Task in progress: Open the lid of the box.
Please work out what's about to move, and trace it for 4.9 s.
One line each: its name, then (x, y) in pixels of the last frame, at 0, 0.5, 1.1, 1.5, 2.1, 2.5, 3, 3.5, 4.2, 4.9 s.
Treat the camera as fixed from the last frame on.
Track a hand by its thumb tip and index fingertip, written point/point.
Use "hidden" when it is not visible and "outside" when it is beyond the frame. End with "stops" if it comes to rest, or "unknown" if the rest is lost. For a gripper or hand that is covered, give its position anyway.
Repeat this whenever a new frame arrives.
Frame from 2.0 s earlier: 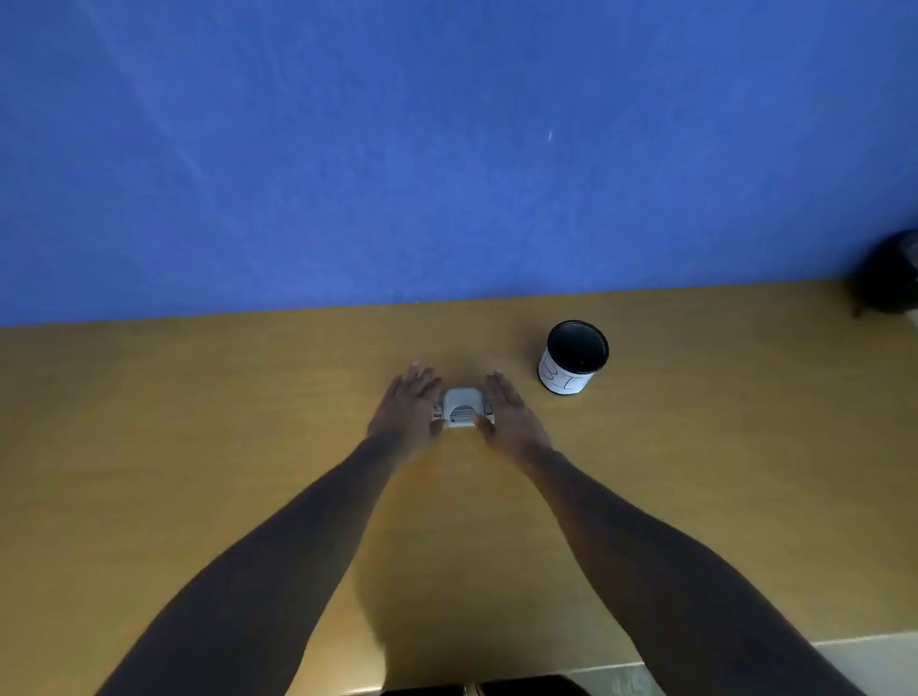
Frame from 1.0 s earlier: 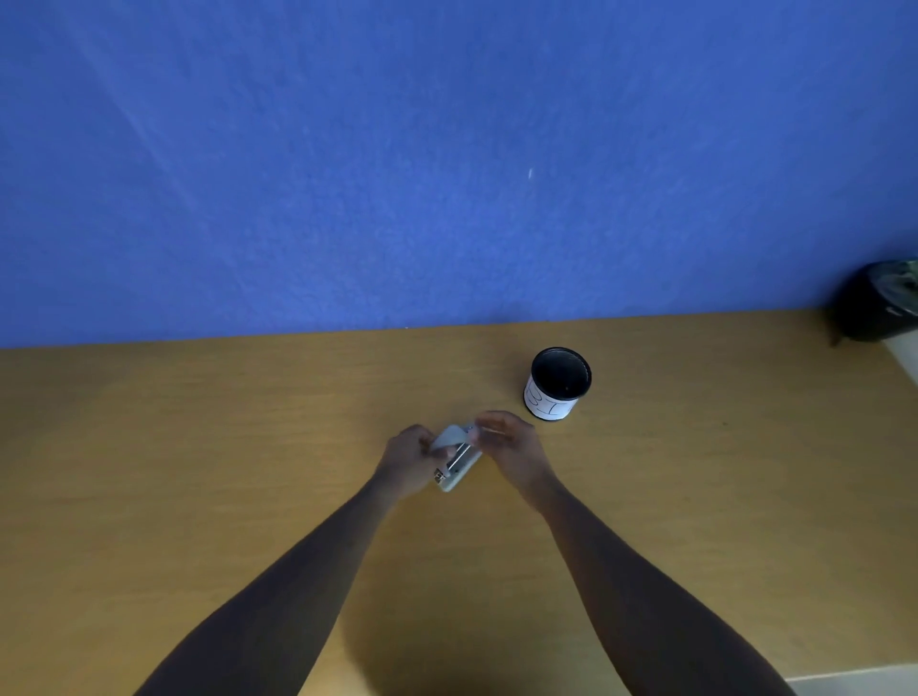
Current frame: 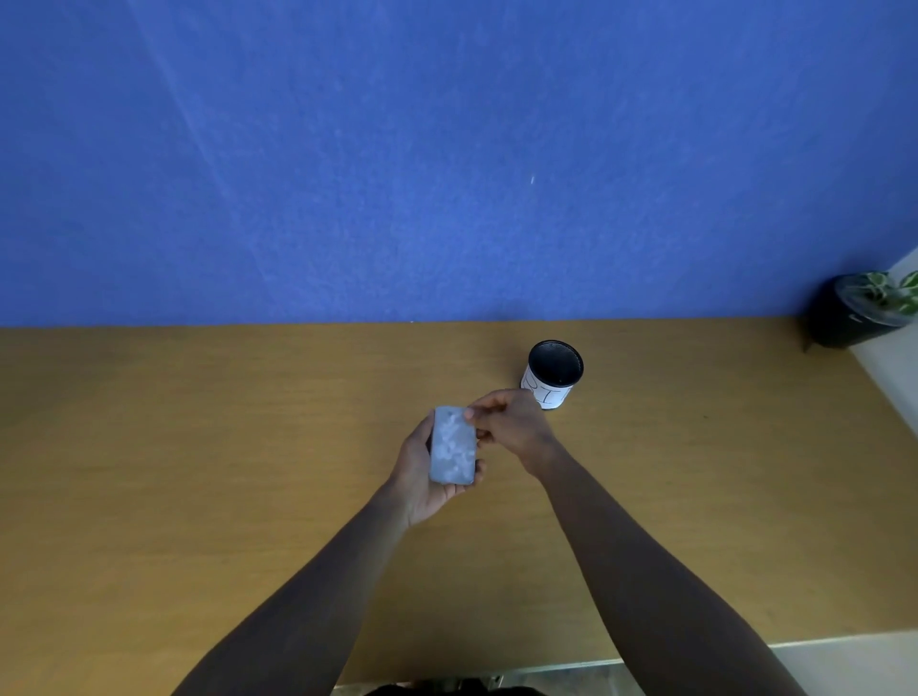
translucent plastic lid: (453, 445) (446, 443) (446, 442) (447, 440) (452, 453) (452, 450) (451, 447) (449, 440) (449, 436) (438, 428)
left hand: (440, 412)/(478, 430) (436, 411)/(473, 427) (436, 412)/(470, 429) (441, 407)/(472, 427) (448, 414)/(480, 435) (449, 415)/(478, 432) (445, 413)/(474, 430) (444, 413)/(473, 425) (443, 411)/(472, 423) (435, 408)/(465, 408)
right hand: (466, 415)/(468, 417) (463, 410)/(468, 409) (468, 406)/(465, 408) (458, 398)/(454, 397) (437, 410)/(442, 407) (435, 406)/(441, 404) (436, 401)/(437, 398) (467, 398)/(466, 406) (468, 394)/(465, 405) (455, 404)/(458, 402)

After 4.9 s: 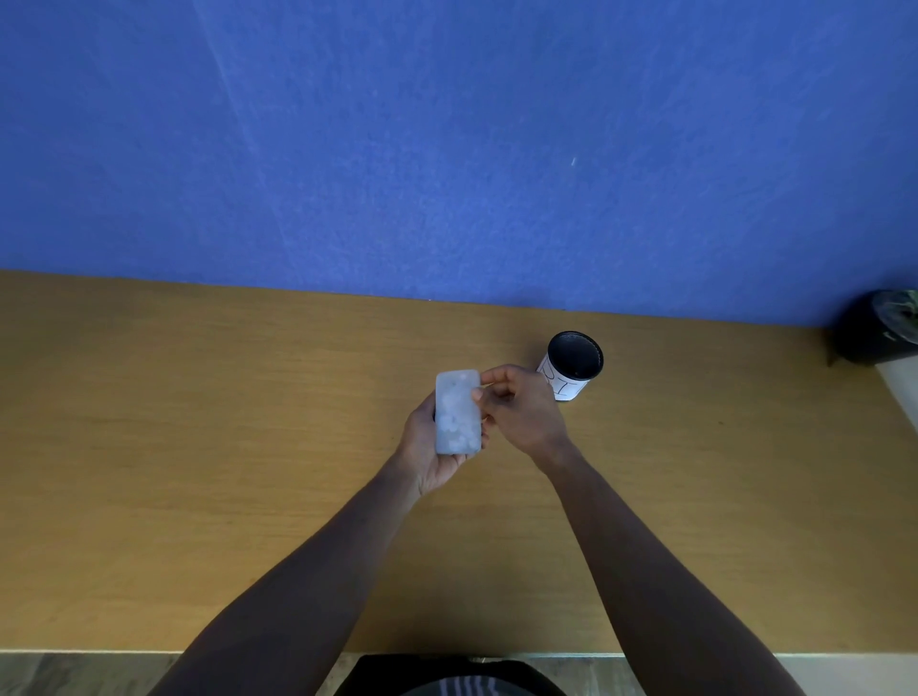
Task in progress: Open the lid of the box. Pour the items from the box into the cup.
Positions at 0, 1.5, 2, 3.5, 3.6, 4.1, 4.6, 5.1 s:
grey hole punch (box): (458, 416) (444, 425) (442, 427) (468, 406) (468, 408) (446, 400) (414, 372) (434, 365)
translucent plastic lid: (458, 412) (502, 389) (533, 458) (532, 451) stops
black cup with white label: (571, 364) (571, 364) (571, 364) (578, 360) (579, 364) (532, 411) (469, 426) (465, 411)
white paper punch bits: hidden (445, 431) (443, 431) (468, 412) (468, 413) (447, 405) (417, 376) (446, 387)
left hand: (452, 390)/(482, 393) (434, 398)/(465, 408) (433, 402)/(464, 413) (460, 384)/(485, 390) (462, 385)/(484, 391) (432, 379)/(462, 382) (382, 353)/(420, 353) (407, 341)/(421, 339)
right hand: (474, 389)/(477, 386) (536, 378)/(525, 375) (558, 458)/(560, 446) (547, 374)/(595, 345) (549, 379)/(597, 349) (503, 435)/(549, 384) (440, 456)/(483, 390) (425, 434)/(474, 368)

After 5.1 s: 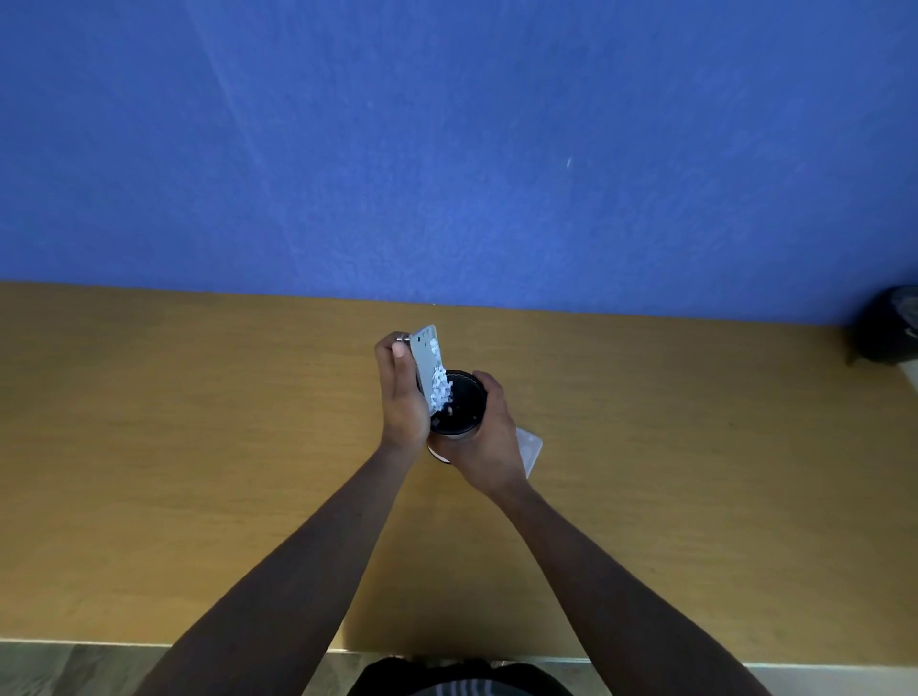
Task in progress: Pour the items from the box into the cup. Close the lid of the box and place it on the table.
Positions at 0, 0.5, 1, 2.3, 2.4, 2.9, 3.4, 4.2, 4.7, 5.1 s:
grey hole punch (box): (427, 367) (444, 369) (444, 374) (435, 394) (438, 397) (438, 404) (440, 407) (433, 416) stops
black cup with white label: (458, 412) (457, 414) (463, 415) (577, 387) (580, 390) stops
white paper punch bits: (440, 389) (455, 419) (457, 422) (571, 390) stops
left hand: (400, 343)/(415, 342) (435, 354)/(439, 351) (428, 352)/(441, 350) (413, 374)/(444, 376) (419, 375)/(447, 378) (420, 380)/(448, 382) (422, 382)/(451, 387) (411, 391)/(444, 393) stops
right hand: (420, 435)/(469, 370) (417, 437)/(468, 375) (426, 438)/(477, 377) (553, 401)/(599, 363) (556, 404)/(601, 365) (558, 415)/(617, 368) (500, 457)/(531, 435) (500, 468)/(542, 447) (514, 460)/(535, 444) (547, 460)/(540, 459)

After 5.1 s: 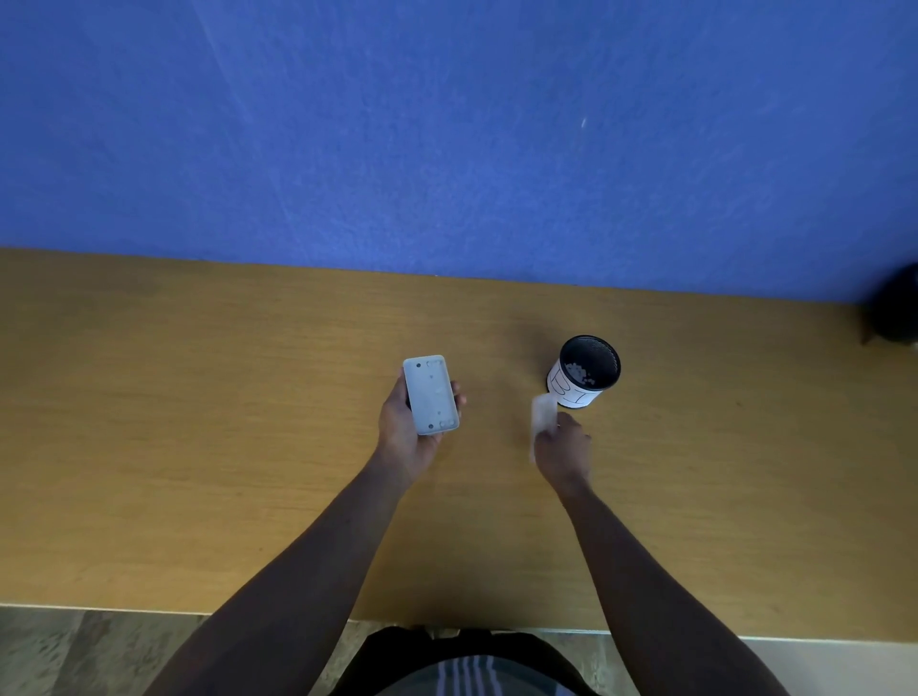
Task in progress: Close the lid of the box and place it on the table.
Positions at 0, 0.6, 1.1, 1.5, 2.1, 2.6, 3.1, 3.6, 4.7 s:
grey hole punch (box): (430, 395) (438, 399) (441, 401) (443, 394) (460, 398) (469, 406) (467, 418) stops
translucent plastic lid: (544, 423) (497, 402) (460, 380) (447, 386) (468, 390) hidden hidden hidden hidden
left hand: (411, 369)/(441, 372) (417, 373)/(450, 378) (419, 377)/(458, 384) (423, 378)/(469, 391) (442, 372)/(463, 387) (443, 380)/(450, 380) (446, 376)/(459, 388) (444, 396)/(454, 400) (442, 428)/(440, 403)
right hand: (551, 438)/(543, 436) (511, 389)/(480, 389) (462, 382)/(449, 375) (440, 400)/(442, 385) (463, 413)/(455, 380) (497, 412)/(470, 408) (493, 422)/(469, 416) (507, 401)/(477, 414) (496, 431)/(490, 408)

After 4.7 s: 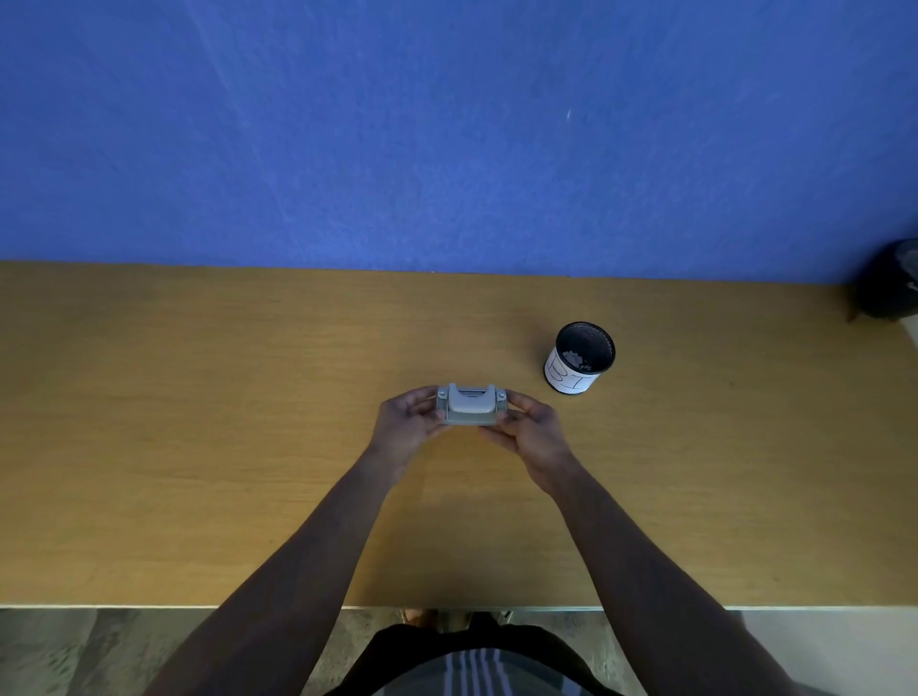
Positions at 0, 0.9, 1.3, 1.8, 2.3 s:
grey hole punch (box): (472, 405) (469, 368) stops
left hand: (444, 415)/(442, 392) (446, 368)/(444, 362) (442, 363)/(439, 357) (440, 369)/(439, 363) (438, 379)/(441, 374)
right hand: (498, 416)/(491, 394) (494, 382)/(486, 384) (494, 372)/(490, 372) (492, 370)/(491, 371) (507, 381)/(497, 381)

